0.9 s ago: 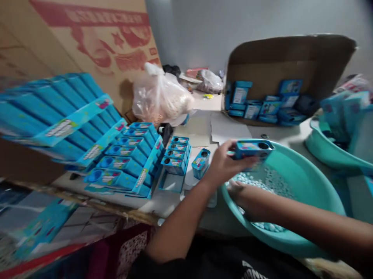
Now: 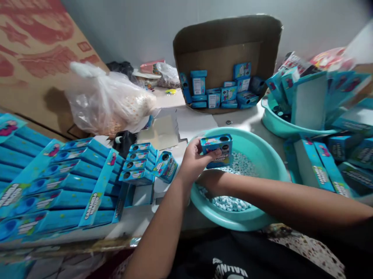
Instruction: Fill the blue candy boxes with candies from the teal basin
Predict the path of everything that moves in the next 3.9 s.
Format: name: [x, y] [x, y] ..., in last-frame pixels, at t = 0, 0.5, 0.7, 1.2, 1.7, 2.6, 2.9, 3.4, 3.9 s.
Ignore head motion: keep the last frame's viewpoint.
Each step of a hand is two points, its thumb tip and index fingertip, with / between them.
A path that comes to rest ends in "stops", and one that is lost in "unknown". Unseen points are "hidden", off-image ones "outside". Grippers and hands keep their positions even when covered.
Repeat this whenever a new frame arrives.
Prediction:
small blue candy box: [217, 151] [211, 147] [210, 146] [208, 149] [218, 154] stops
handful of blue and white candies: hidden hidden hidden [226, 140] [223, 136] [231, 131] [233, 130] [230, 132] [229, 134]
left hand: [222, 150]/[214, 141] [217, 153]/[207, 144] [217, 151]/[206, 143] [218, 154]/[209, 146] [224, 160]/[215, 150] [223, 161]/[215, 150] [224, 159]/[214, 149] [224, 162]/[214, 151] [225, 163]/[216, 152]

